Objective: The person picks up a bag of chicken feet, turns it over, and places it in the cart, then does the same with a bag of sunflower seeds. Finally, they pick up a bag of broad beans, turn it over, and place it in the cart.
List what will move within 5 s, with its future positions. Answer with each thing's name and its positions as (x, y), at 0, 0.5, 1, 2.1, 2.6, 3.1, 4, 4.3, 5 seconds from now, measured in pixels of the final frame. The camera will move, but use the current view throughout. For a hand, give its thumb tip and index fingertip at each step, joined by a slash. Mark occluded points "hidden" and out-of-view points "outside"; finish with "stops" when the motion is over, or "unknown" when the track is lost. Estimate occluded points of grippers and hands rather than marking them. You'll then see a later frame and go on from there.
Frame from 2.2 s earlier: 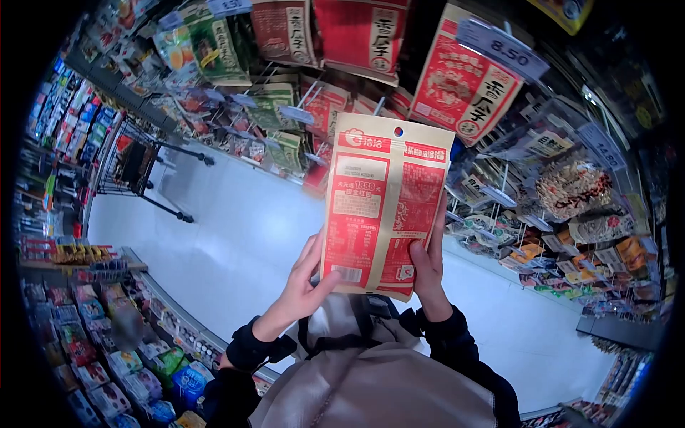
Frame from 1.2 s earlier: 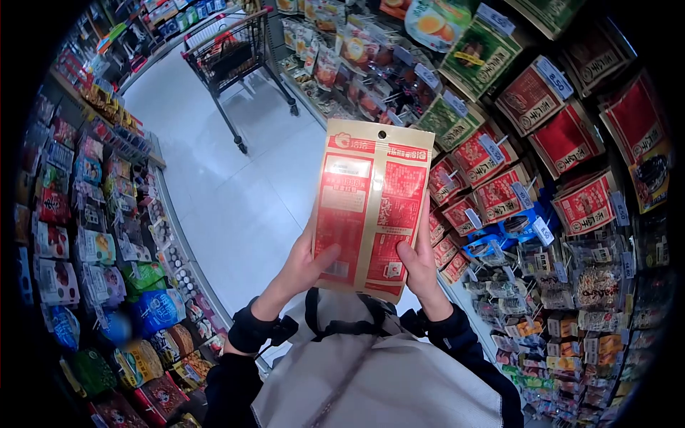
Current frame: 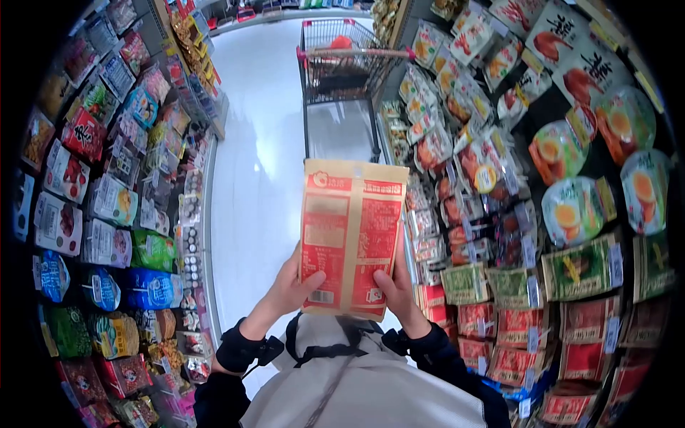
red and tan sunflower seed bag: (350, 238) (338, 150) (261, 85) (237, 34) (255, 12) outside (298, 9) (299, 14) (286, 21)
left hand: (326, 272)/(319, 232) (316, 180)/(313, 158) (241, 101)/(243, 88) (220, 44)/(224, 39) (247, 18)/(244, 15) (277, 5)/outside (279, 2)/(288, 5) (279, 7)/(289, 10) (265, 15)/(278, 18)
right hand: (373, 270)/(395, 227) (357, 170)/(373, 135) (267, 88)/(288, 70) (237, 31)/(254, 22) (265, 16)/(275, 3) outside (295, 3)/(305, 6) (297, 8)/(305, 11) (282, 16)/(289, 16)

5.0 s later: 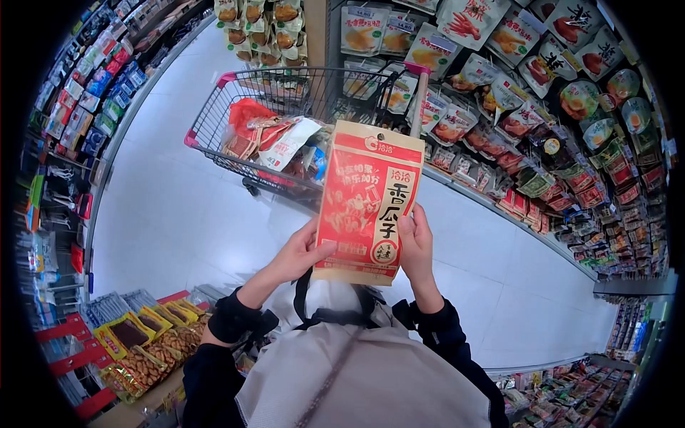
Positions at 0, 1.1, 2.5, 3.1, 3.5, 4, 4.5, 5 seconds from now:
red and tan sunflower seed bag: (367, 203) (296, 130) (292, 131) (337, 134) stops
wire shopping cart with pink corners: (305, 134) (305, 134) (304, 126) (306, 136) (308, 137) (326, 136) (351, 140) (364, 149)
left hand: (335, 246)/(338, 214) (267, 111)/(271, 104) (281, 129)/(274, 128) (244, 140)/(243, 140) (244, 169)/(245, 164) (268, 174)/(266, 171) (297, 177)/(294, 174) (308, 178)/(305, 175)
right hand: (402, 216)/(396, 199) (316, 121)/(325, 113) (330, 151)/(330, 145) (340, 178)/(356, 165) (349, 190)/(364, 175) (383, 206)/(397, 192) (418, 212)/(430, 201) (455, 245)/(465, 236)

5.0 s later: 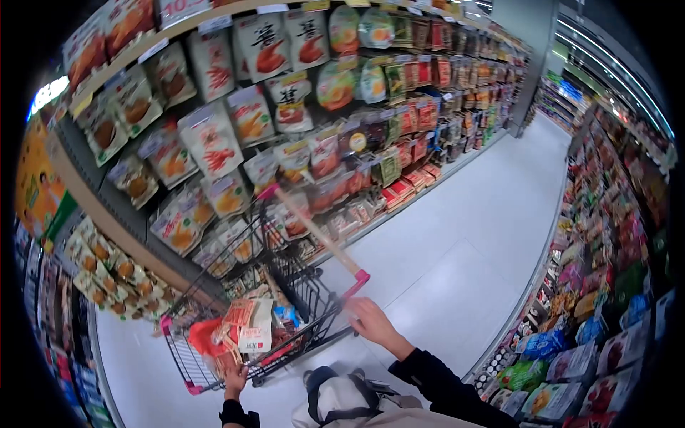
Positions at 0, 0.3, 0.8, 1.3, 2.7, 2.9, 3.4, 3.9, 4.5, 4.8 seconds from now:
left hand: (247, 368)/(245, 367) (248, 360)/(244, 355) (388, 219)/(388, 210) (436, 173)/(435, 171) unknown
right hand: (351, 319)/(349, 306) (398, 317)/(397, 306) (465, 287)/(464, 280) (489, 227)/(488, 224) (524, 148)/(521, 148) (520, 144)/(517, 143) (511, 117)/(508, 117) (497, 106)/(494, 106) (492, 81)/(490, 80) (487, 47)/(485, 45)

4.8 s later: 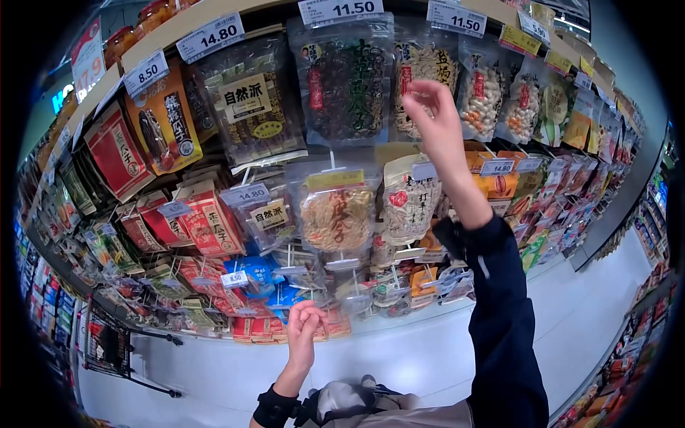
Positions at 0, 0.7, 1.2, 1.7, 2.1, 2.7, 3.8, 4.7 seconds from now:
clear bag of dark seeds with green lettering: (344, 86) (339, 91) (325, 205) (339, 293) (339, 299) (317, 313) (273, 253) (253, 250)
left hand: (315, 315)/(313, 303) (289, 328)/(290, 317) (290, 321)/(294, 312) (310, 344)/(299, 310) (309, 347)/(299, 311) (288, 345)/(284, 312) (284, 344)/(263, 312) (273, 327)/(258, 301)
right hand: (406, 99)/(415, 82) (359, 100)/(362, 94) (355, 236)/(358, 215) (367, 336)/(377, 327) (370, 331)/(373, 320) (357, 335)/(349, 320) (308, 354)/(297, 323) (296, 368)/(278, 347)

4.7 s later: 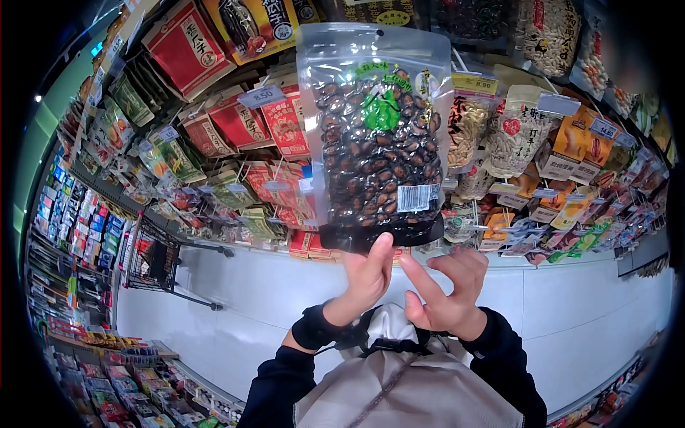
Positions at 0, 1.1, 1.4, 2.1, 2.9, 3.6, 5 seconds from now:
clear bag of dark seeds with green lettering: (375, 139) (382, 161) (386, 164) (380, 164) (375, 163) (394, 168) (286, 236)
left hand: (389, 235)/(372, 202) (413, 264)/(404, 245) (413, 268)/(406, 246) (423, 265)/(409, 244) (407, 266)/(393, 240) (409, 280)/(389, 246) (280, 316)/(264, 290)
right hand: (412, 291)/(404, 261) (426, 298)/(423, 268) (427, 298)/(425, 269) (412, 305)/(404, 279) (422, 298)/(418, 267) (460, 236)/(464, 198) (328, 259)/(326, 238)

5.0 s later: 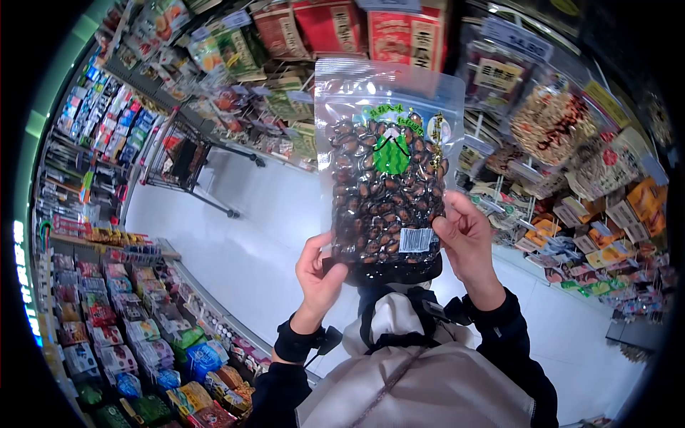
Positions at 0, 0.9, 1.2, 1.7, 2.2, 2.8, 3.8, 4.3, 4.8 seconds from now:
clear bag of dark seeds with green lettering: (385, 173) (190, 202) (167, 227) (146, 207) (126, 210) (108, 245) (106, 220) (117, 182) (120, 164)
left hand: (343, 268)/(330, 230) (192, 256)/(186, 236) (172, 259)/(165, 246) (149, 229)/(146, 222) (130, 228)/(126, 224) (110, 256)/(109, 253) (106, 227)/(105, 228) (115, 189)/(115, 187) (117, 172)/(118, 170)
right hand: (436, 220)/(434, 192) (212, 221)/(207, 202) (188, 232)/(182, 219) (156, 203)/(155, 198) (133, 206)/(133, 202) (112, 242)/(111, 238) (115, 191)/(116, 191) (124, 173)/(124, 173) (126, 167)/(127, 168)

